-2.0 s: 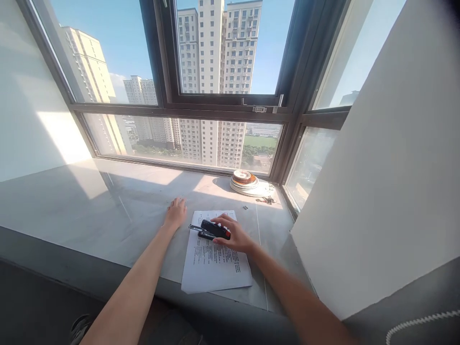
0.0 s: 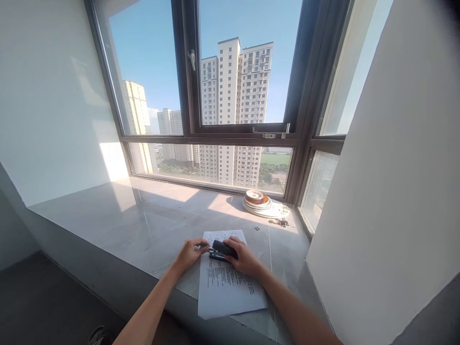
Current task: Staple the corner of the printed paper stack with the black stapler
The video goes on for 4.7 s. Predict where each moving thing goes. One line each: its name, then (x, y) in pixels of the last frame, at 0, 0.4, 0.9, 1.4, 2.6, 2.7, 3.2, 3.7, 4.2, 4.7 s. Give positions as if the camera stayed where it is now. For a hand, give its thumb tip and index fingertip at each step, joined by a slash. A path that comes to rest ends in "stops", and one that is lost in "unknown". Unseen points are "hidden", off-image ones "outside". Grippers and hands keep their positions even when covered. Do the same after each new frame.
black stapler: (224, 251) (224, 252) (223, 251) (221, 255) (218, 260) (219, 258) (216, 264) stops
left hand: (209, 249)/(211, 248) (209, 252)/(211, 250) (209, 252)/(210, 251) (207, 259)/(209, 249) (205, 247)/(209, 242) (205, 246)/(208, 242) (204, 245)/(208, 242) (204, 245)/(207, 240) (202, 242)/(206, 239) (202, 231)/(203, 226)
right hand: (226, 258)/(221, 246) (227, 258)/(221, 246) (227, 258)/(221, 247) (225, 261)/(219, 251) (219, 269)/(215, 254) (220, 266)/(217, 252) (218, 272)/(213, 258) (215, 266)/(212, 251) (219, 264)/(216, 247) (219, 265)/(217, 249)

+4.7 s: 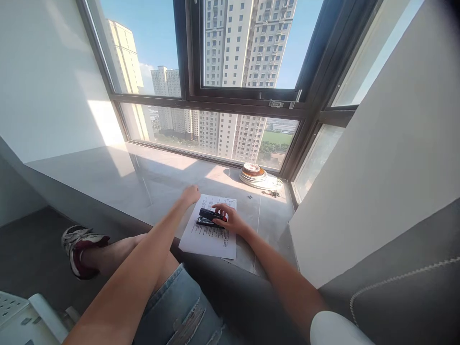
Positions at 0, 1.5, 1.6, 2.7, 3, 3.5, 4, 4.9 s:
black stapler: (211, 218) (226, 202) (243, 193) (236, 205) (237, 206) (235, 207) stops
printed paper stack: (211, 228) (206, 219) (204, 216) (201, 210) (203, 213) (200, 218) (196, 221) (193, 223)
left hand: (199, 194)/(200, 190) (200, 200)/(199, 196) (198, 198)/(198, 195) (192, 195)/(193, 183) (196, 196)/(204, 193) (200, 200)/(208, 197) stops
right hand: (213, 220)/(212, 208) (227, 204)/(227, 196) (242, 194)/(244, 187) (240, 202)/(234, 200) (234, 197)/(238, 208) (234, 198)/(237, 211) stops

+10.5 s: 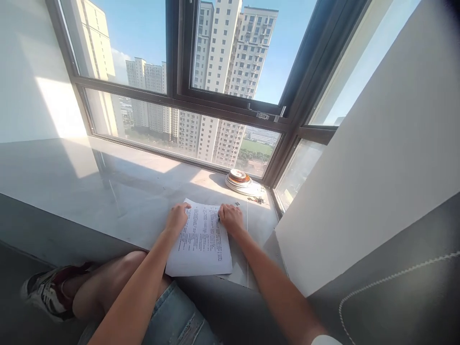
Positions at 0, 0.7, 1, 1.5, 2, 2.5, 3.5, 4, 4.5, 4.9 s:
black stapler: (220, 215) (226, 211) (228, 211) (209, 213) (227, 223) (233, 228) (233, 228) (233, 228) (213, 221) (209, 217)
left hand: (183, 211)/(191, 209) (188, 212)/(195, 213) (189, 213)/(195, 212) (185, 215)/(193, 211) (180, 214)/(190, 211) (178, 211)/(188, 209) (152, 207)/(157, 205) (182, 211)/(189, 209) (194, 215)/(198, 212) (193, 214)/(198, 213)
right hand: (222, 207)/(223, 216) (223, 212)/(227, 213) (231, 216)/(232, 213) (210, 217)/(214, 217) (224, 226)/(228, 226) (229, 209)/(232, 204) (182, 199)/(189, 190) (213, 205)/(216, 200) (211, 211)/(213, 210) (210, 223)/(209, 216)

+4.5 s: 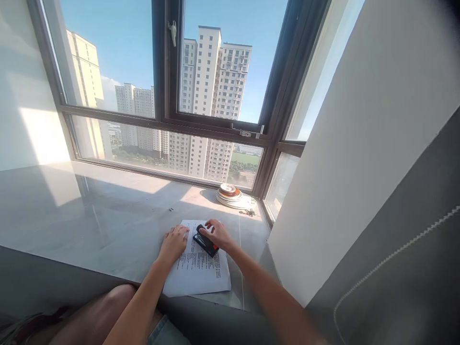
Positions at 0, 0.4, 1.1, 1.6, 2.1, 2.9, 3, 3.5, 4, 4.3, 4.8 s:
black stapler: (206, 241) (202, 237) (201, 241) (202, 242) (202, 241) (200, 235) (199, 235) (210, 228) (198, 240) (201, 244) (200, 244)
small strip of staples: hidden hidden hidden hidden hidden hidden hidden (181, 229) (186, 232) (189, 232) (194, 234)
left hand: (185, 236)/(190, 232) (185, 235)/(190, 233) (182, 232)/(188, 234) (178, 228)/(187, 234) (172, 226)/(182, 230) (171, 229)/(185, 226) (172, 230)/(185, 226) (178, 228)/(182, 224) (189, 233)/(186, 229) (198, 240)/(193, 236) (199, 243)/(195, 237)
right hand: (202, 230)/(205, 229) (203, 243)/(201, 235) (203, 245)/(200, 234) (214, 229)/(209, 232) (213, 229)/(208, 232) (207, 239)/(195, 237) (207, 240)/(194, 239) (208, 233)/(208, 225) (198, 246)/(198, 234) (196, 245)/(195, 236) (201, 241)/(195, 244)

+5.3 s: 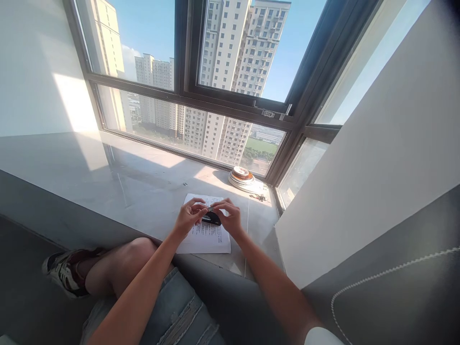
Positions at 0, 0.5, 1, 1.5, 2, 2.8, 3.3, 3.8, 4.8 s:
small strip of staples: (185, 184) (184, 187) (183, 192) (182, 196) (187, 193) (184, 197) (186, 196) (185, 194) (184, 199)
small strip of staples: (208, 207) hidden hidden hidden (244, 203) stops
left hand: (207, 209)/(205, 205) (190, 189)/(192, 186) (185, 195)/(190, 192) (185, 197)/(184, 198) (189, 194)/(187, 192) (182, 199)/(186, 195) (186, 197)/(186, 194) (184, 197)/(184, 193) (184, 199)/(190, 193)
right hand: (216, 206)/(214, 209) (244, 204)/(243, 206) (244, 205)/(242, 205) (226, 200)/(225, 203) (218, 202)/(216, 204) (210, 221)/(207, 210) stops

